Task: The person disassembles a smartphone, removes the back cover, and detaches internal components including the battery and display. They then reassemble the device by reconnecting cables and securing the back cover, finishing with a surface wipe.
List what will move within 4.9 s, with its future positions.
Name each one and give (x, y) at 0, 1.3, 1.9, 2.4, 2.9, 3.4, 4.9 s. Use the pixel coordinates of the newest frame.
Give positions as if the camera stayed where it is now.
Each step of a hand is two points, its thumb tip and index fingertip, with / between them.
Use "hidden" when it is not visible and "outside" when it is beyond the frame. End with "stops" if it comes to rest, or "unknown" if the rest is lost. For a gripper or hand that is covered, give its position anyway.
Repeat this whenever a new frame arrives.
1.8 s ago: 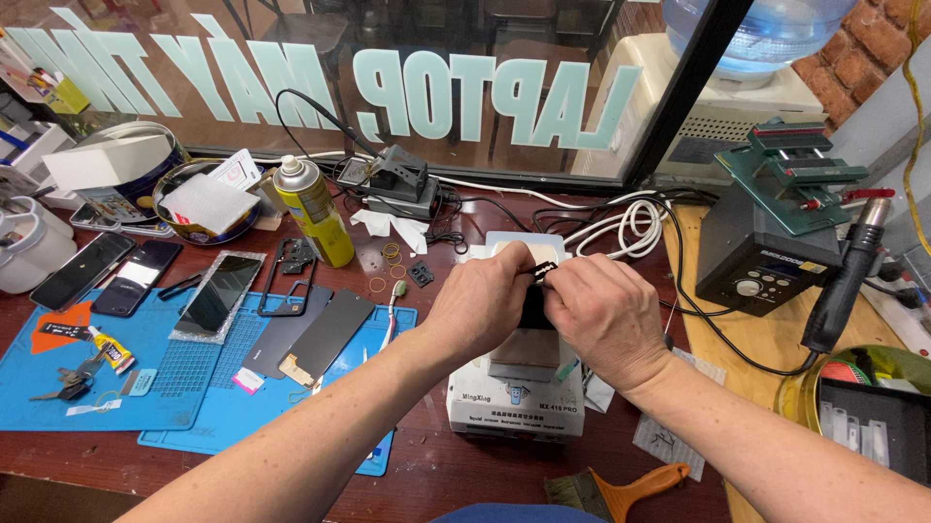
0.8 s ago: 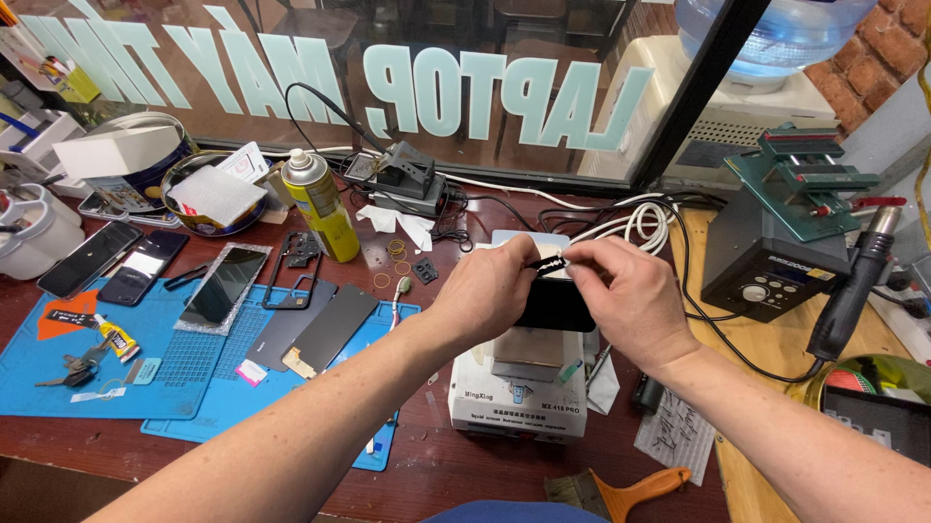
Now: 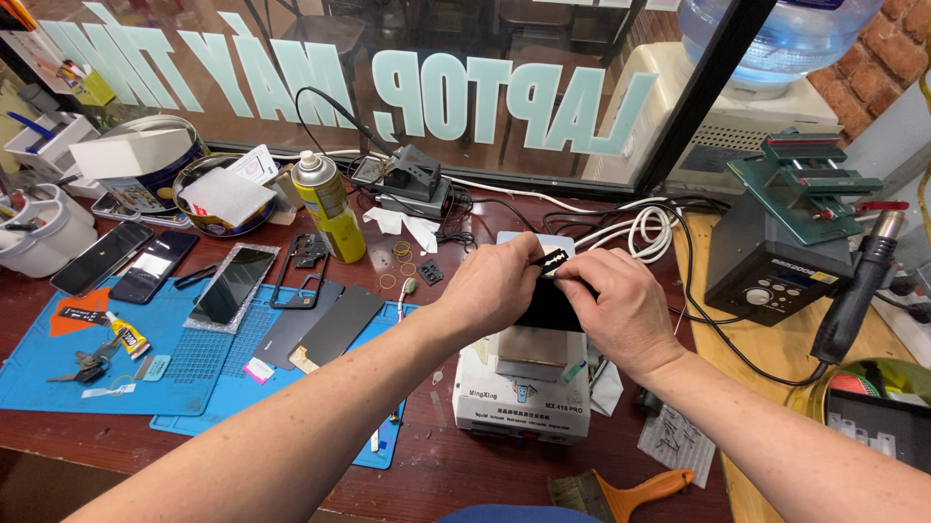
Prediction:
black smartphone: (548, 307) (544, 306) (544, 308) (523, 303) (508, 298) (510, 298) (522, 287)
razor blade: (551, 260) (552, 261) (552, 261) (533, 232) (474, 249) (471, 243) hidden
left hand: (536, 267)/(535, 260) (533, 268)/(536, 261) (534, 268)/(536, 263) (519, 244)/(519, 241) (467, 255)/(468, 253) (460, 248)/(472, 240) (500, 261)/(478, 242)
right hand: (562, 284)/(567, 277) (561, 287)/(561, 276) (559, 287)/(557, 275) (551, 288)/(551, 278) (550, 292)/(551, 280) (550, 288)/(552, 278) (548, 259)/(551, 263)

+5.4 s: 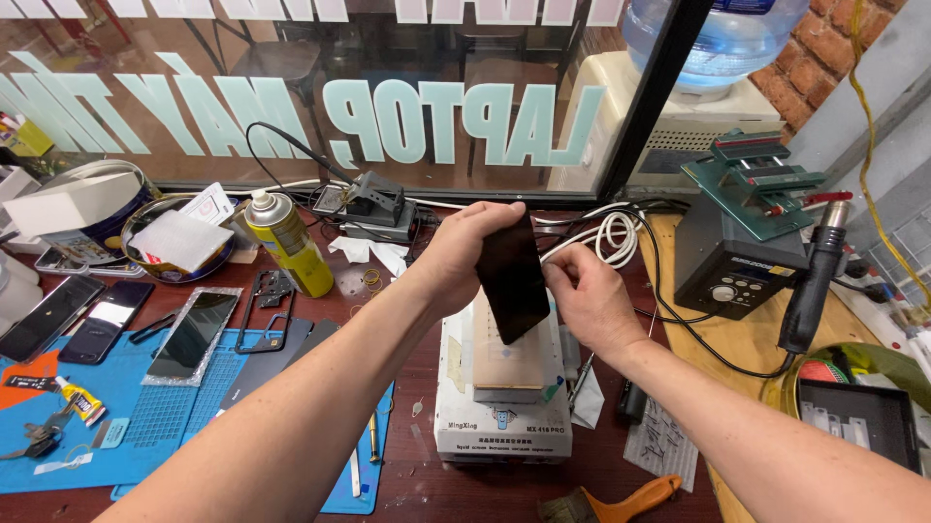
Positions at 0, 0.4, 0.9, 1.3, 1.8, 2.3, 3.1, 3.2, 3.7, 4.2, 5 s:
left hand: (516, 207)/(524, 209) (506, 195)/(531, 200) (499, 199)/(523, 198) (496, 198)/(520, 198) (494, 201)/(515, 201) (479, 201)/(503, 199) (472, 205)/(495, 203) (470, 204)/(494, 205) (475, 201)/(500, 203) stops
right hand: (548, 266)/(551, 270) (547, 265)/(551, 263) (544, 262)/(546, 264) (541, 262)/(542, 261) (537, 266)/(537, 266) (535, 259)/(535, 264) (527, 258)/(528, 264) (527, 256)/(528, 260) (528, 253)/(531, 259) (527, 250)/(528, 256) (529, 261)/(532, 265)

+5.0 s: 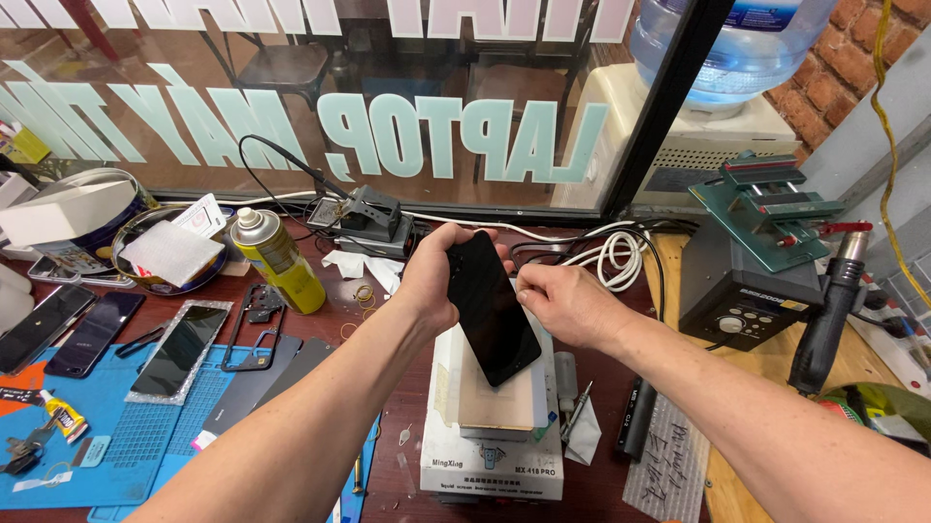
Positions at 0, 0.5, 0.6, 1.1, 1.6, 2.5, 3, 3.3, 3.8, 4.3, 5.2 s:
black smartphone: (492, 309) (492, 306) (492, 306) (493, 307) (494, 308) (489, 312) (493, 308) (499, 308) (497, 292) stops
left hand: (469, 232)/(493, 233) (470, 232)/(495, 231) (471, 232)/(495, 231) (470, 233)/(495, 232) (473, 233)/(496, 233) (472, 239)/(497, 237) (478, 234)/(503, 236) (475, 234)/(500, 235) (479, 221)/(504, 219) (463, 214)/(492, 212) (409, 255)/(433, 256)
right hand: (522, 294)/(525, 297) (522, 299)/(523, 304) (524, 302)/(523, 306) (526, 309)/(530, 315) (529, 318)/(533, 323) (535, 338)/(538, 341) (536, 326)/(538, 334) (528, 300)/(530, 311) (535, 282)/(531, 293) (548, 276)/(543, 287) (559, 283)/(557, 288)

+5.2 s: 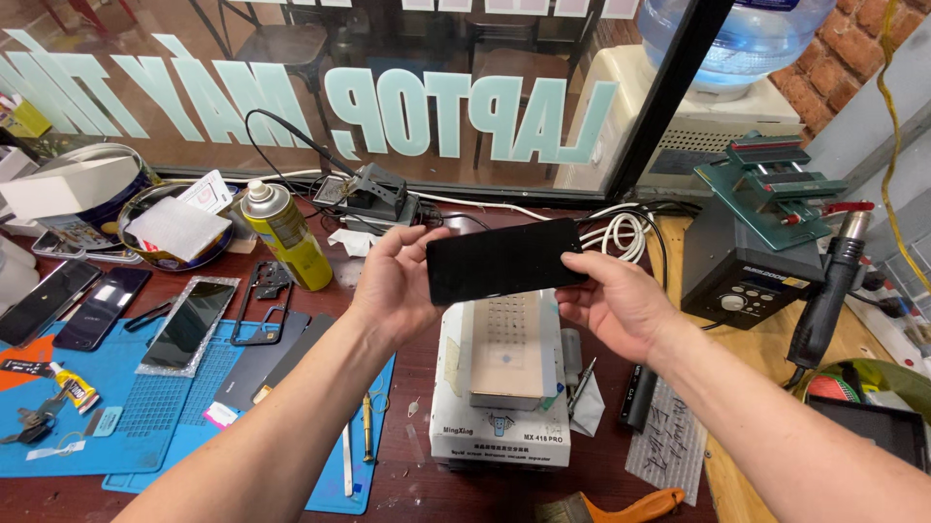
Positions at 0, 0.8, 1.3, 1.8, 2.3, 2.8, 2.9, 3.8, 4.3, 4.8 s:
black smartphone: (505, 261) (526, 302) (532, 312) (531, 303) (523, 299) (510, 330) (510, 333) (506, 343) stops
left hand: (424, 227)/(447, 229) (509, 305)/(508, 302) (495, 277)/(505, 291) (501, 298)/(509, 285) (506, 312)/(515, 302) (504, 331)/(491, 324) (501, 339)/(482, 329) (416, 331)/(408, 336) (432, 285)/(425, 293) (456, 269)/(447, 284)
right hand: (571, 257)/(568, 263) (539, 298)/(528, 290) (541, 304)/(527, 298) (541, 293)/(530, 287) (548, 284)/(538, 287) (577, 298)/(580, 275) (564, 294)/(561, 290) (508, 290)/(505, 292) (534, 294)/(531, 299) (524, 299)/(520, 303)

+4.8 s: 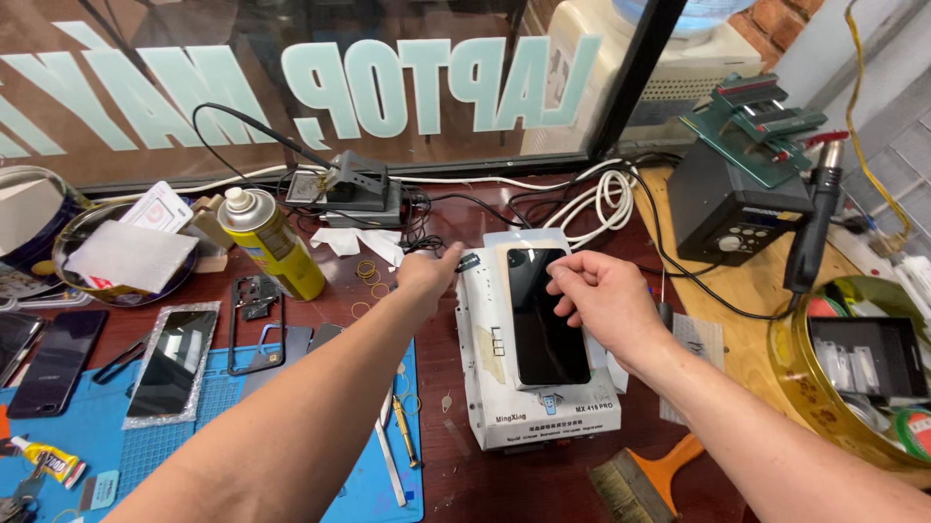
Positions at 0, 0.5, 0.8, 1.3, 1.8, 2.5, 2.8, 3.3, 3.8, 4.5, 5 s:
razor blade: (467, 261) (446, 252) (437, 261) (414, 283) outside outside outside outside outside outside hidden
small clear glass bottle: hidden hidden hidden hidden hidden outside outside outside outside outside (106, 504)
left hand: (455, 250)/(447, 267) (442, 252)/(440, 250) (487, 237)/(482, 238) (398, 281)/(395, 283) outside outside outside outside outside outside outside/(103, 455)
right hand: (555, 271)/(547, 275) (557, 257)/(549, 253) (505, 228)/(497, 194) (420, 274)/(404, 268) (9, 392)/(23, 388) outside outside outside outside outside outside/(66, 519)

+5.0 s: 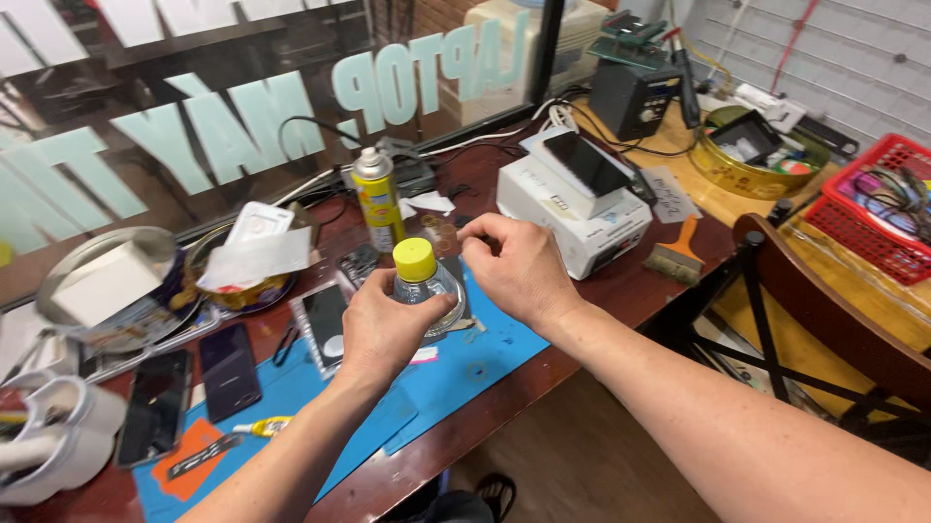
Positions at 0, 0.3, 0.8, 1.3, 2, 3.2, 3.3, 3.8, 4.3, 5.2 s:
small clear glass bottle: (428, 296) (491, 215) (511, 133) (458, 127) (461, 142) (374, 316) (377, 343) (403, 303) (499, 223) (471, 239)
yellow bottle cap: (415, 259) (507, 172) (531, 77) (529, 59) (559, 84) (459, 199) (454, 223) (438, 199) (473, 154) (432, 196)
left hand: (452, 300)/(407, 279) (524, 220)/(477, 203) (532, 135)/(493, 118) (478, 126)/(447, 129) (478, 142)/(449, 142) (398, 311)/(357, 322) (398, 332)/(354, 343) (423, 302)/(381, 301) (515, 225)/(486, 219) (456, 249)/(426, 230)
right hand: (466, 240)/(463, 240) (485, 184)/(528, 181) (521, 95)/(524, 81) (521, 70)/(528, 70) (552, 95)/(558, 96) (458, 217)/(458, 211) (452, 238)/(448, 228) (434, 217)/(441, 206) (472, 173)/(471, 157) (429, 201)/(440, 196)

